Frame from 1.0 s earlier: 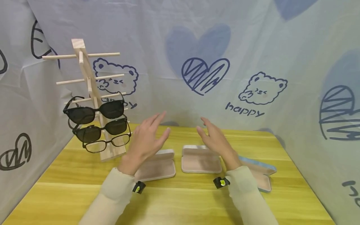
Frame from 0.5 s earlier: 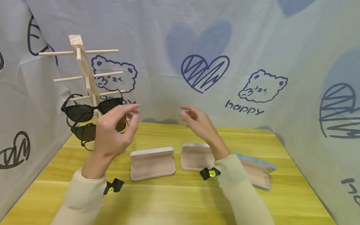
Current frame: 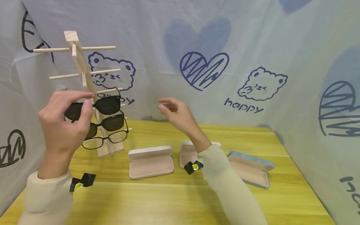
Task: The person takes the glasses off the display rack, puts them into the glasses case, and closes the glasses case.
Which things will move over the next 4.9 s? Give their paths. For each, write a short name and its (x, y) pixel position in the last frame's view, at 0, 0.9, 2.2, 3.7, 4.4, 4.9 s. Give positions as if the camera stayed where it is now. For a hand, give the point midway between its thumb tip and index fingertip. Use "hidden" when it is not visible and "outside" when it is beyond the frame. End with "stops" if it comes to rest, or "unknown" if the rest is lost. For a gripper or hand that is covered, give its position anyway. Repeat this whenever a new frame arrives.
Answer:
black sunglasses: (94, 108) (93, 107) (94, 105) (121, 114) (145, 123) (157, 131)
left hand: (93, 98) (59, 98) (65, 98) (90, 106) (122, 118) (135, 127)
right hand: (159, 105) (127, 98) (121, 93) (148, 101) (169, 114) (179, 120)

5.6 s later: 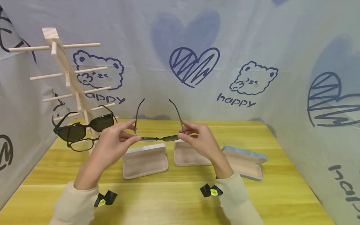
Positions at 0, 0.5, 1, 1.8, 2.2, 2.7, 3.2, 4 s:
black sunglasses: (160, 139) (164, 142) (166, 145) (170, 149) (169, 149) stops
left hand: (140, 128) (144, 131) (147, 134) (151, 137) (150, 137) stops
right hand: (178, 127) (181, 130) (183, 133) (185, 137) (185, 138) (182, 141) (181, 143) (179, 144)

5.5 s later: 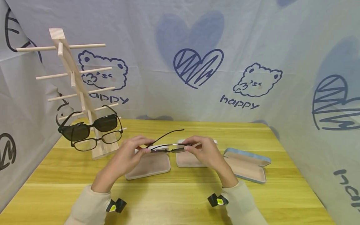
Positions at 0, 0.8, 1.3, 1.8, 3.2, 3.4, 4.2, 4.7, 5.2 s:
black sunglasses: (169, 149) (169, 149) (167, 150) (166, 153) (156, 160) (154, 161) (150, 163) stops
left hand: (154, 144) (154, 146) (153, 147) (152, 148) (142, 153) (140, 154) (134, 158) (133, 159) (132, 160)
right hand: (182, 144) (182, 143) (181, 144) (180, 145) (172, 151) (171, 152) (168, 153) stops

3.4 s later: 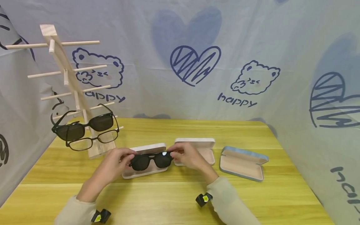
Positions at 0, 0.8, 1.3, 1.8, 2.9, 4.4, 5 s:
black sunglasses: (151, 160) (147, 163) (146, 162) (145, 163) stops
left hand: (137, 153) (131, 158) (130, 158) (129, 160) (128, 161) (129, 161) (123, 148)
right hand: (168, 151) (165, 152) (164, 152) (163, 154) (162, 155) (163, 156) (165, 146)

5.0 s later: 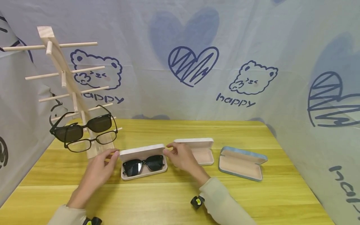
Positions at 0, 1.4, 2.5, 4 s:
left hand: (121, 149) (126, 151) (128, 156) (128, 169)
right hand: (164, 147) (161, 146) (162, 151) (164, 160)

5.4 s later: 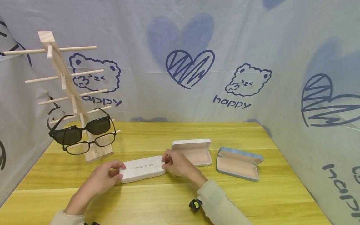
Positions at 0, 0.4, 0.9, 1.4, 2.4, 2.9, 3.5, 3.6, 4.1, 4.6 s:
black sunglasses: (84, 131) (84, 131) (84, 131) (84, 131) (83, 129) (92, 127) (99, 134) (102, 135) (124, 138) (148, 142)
left hand: (126, 170) (122, 158) (105, 139) (69, 124) (56, 126) (63, 125) (72, 133) (76, 134) (102, 136) (127, 136)
right hand: (162, 162) (161, 153) (151, 140) (130, 128) (111, 113) (118, 110) (124, 116) (126, 116) (147, 120) (165, 125)

